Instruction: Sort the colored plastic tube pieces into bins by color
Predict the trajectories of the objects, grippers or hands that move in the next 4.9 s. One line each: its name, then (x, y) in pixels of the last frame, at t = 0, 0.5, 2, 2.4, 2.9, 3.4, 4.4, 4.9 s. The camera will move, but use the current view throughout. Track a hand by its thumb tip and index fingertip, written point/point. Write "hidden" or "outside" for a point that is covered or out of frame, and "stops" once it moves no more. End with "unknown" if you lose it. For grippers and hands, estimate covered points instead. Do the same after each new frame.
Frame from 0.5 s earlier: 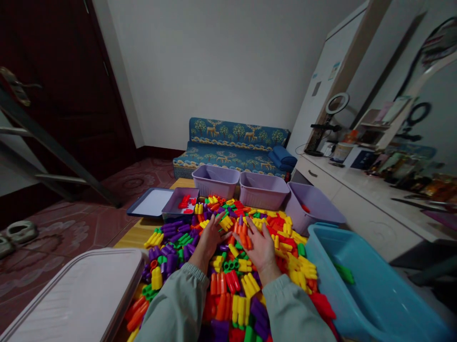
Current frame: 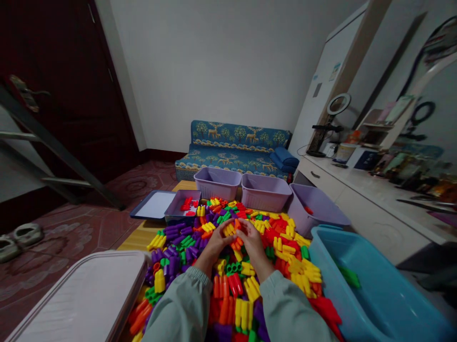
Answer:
bunch of orange tube pieces: (239, 226) (243, 229) (297, 210) hidden hidden hidden hidden hidden
bunch of yellow tube pieces: hidden hidden hidden hidden hidden (257, 230) (252, 220) (246, 229)
left hand: (239, 235)/(235, 218) (237, 232)/(237, 223) (238, 245)/(233, 227) (235, 244)/(233, 229) (231, 242)/(232, 235) (232, 241)/(232, 235) (230, 241)/(233, 234) (230, 239)/(232, 230)
right hand: (237, 227)/(238, 221) (241, 231)/(239, 226) (287, 207)/(291, 208) (312, 196)/(314, 197) (264, 231)/(265, 218) (254, 236)/(258, 227) (249, 217)/(250, 216) (245, 229)/(243, 228)

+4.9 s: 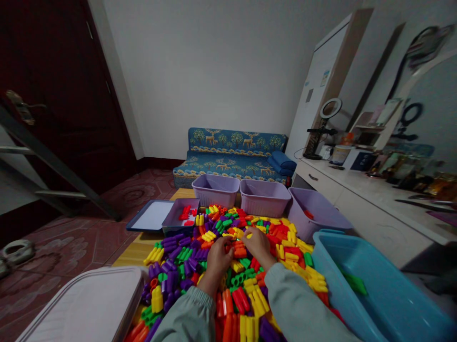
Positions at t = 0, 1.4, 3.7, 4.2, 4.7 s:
bunch of yellow tube pieces: (247, 237) (247, 243) (255, 234) (277, 196) (267, 202)
left hand: (231, 249)/(232, 238) (232, 237)/(230, 233) (250, 210)/(258, 204) (250, 216)/(259, 208) (251, 219)/(261, 207)
right hand: (245, 237)/(244, 236) (249, 227)/(240, 234) (252, 235)/(251, 235) (280, 196)/(281, 198) (274, 190)/(272, 191)

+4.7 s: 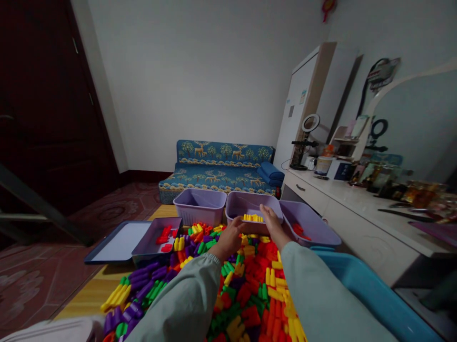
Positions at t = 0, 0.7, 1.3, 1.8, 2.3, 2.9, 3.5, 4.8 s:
bunch of purple tube pieces: hidden (219, 246) (225, 250) (220, 248) (216, 253) (206, 252) (204, 251) hidden
left hand: (237, 238)/(248, 224) (220, 268)/(223, 249) (219, 255)/(215, 240) (218, 250)/(219, 241) (216, 251)/(214, 249) (207, 252)/(204, 244) (210, 248)/(207, 244) unknown
right hand: (261, 205)/(259, 206) (241, 236)/(240, 232) (229, 263)/(227, 244) (223, 254)/(222, 247) (223, 248)/(217, 243) (221, 246)/(216, 248) (214, 251)/(213, 243) (230, 186)/(217, 191)

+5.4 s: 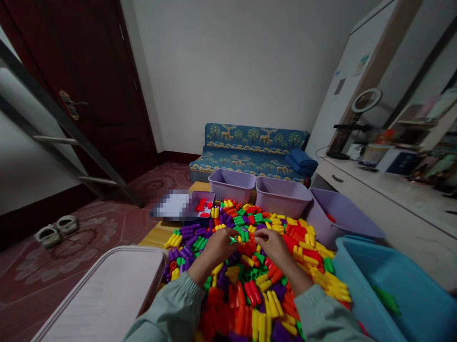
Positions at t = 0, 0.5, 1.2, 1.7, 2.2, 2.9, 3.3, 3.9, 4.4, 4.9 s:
bunch of orange tube pieces: (246, 248) (249, 244) (254, 238) (247, 237) (256, 232) (267, 232) (326, 206) hidden hidden hidden
left hand: (237, 243)/(239, 233) (238, 247)/(245, 239) (240, 251)/(244, 239) (240, 232)/(237, 229) (247, 221)/(243, 218) (252, 224)/(247, 216) (257, 220)/(253, 209) (261, 231)/(263, 229) (253, 237)/(255, 225) (253, 236)/(255, 224)
right hand: (255, 237)/(252, 236) (252, 252)/(248, 238) (255, 241)/(255, 233) (254, 239)/(252, 230) (258, 228)/(258, 232) (273, 219)/(272, 224) (340, 199)/(335, 201) (326, 202)/(320, 201) (270, 252)/(270, 237) (261, 244)/(261, 229)

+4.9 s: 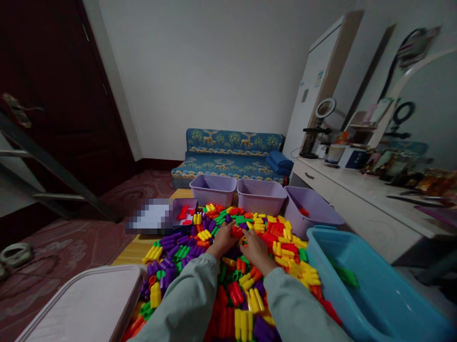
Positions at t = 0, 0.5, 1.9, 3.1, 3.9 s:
bunch of red tube pieces: (236, 232) (227, 228) (223, 239) (221, 236) (181, 209)
left hand: (236, 238)/(237, 225) (225, 226)/(225, 226) (223, 229)/(222, 227) (218, 228)/(217, 225) (174, 196)/(178, 196)
right hand: (243, 244)/(243, 230) (239, 242)/(237, 230) (237, 218)/(231, 209) (233, 226)/(228, 229) (236, 226)/(228, 231)

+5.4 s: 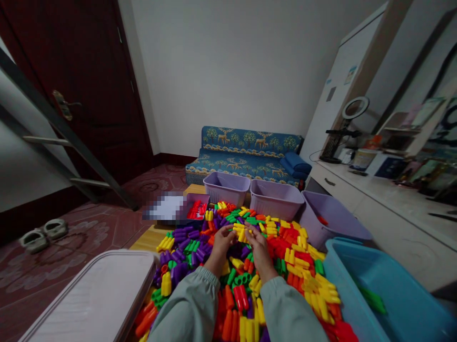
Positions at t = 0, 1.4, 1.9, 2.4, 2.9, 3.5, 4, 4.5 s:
left hand: (238, 230)/(235, 227) (218, 220)/(220, 209) (216, 222)/(219, 215) (238, 228)/(237, 224) (233, 228)/(233, 224) (243, 235)/(238, 224) (241, 234)/(239, 226) (236, 230)/(236, 225)
right hand: (247, 230)/(243, 226) (251, 229)/(251, 229) (249, 229)/(250, 230) (250, 231)/(249, 228) (246, 231)/(249, 223) (244, 240)/(239, 224) (243, 235)/(244, 230) (236, 239)/(236, 234)

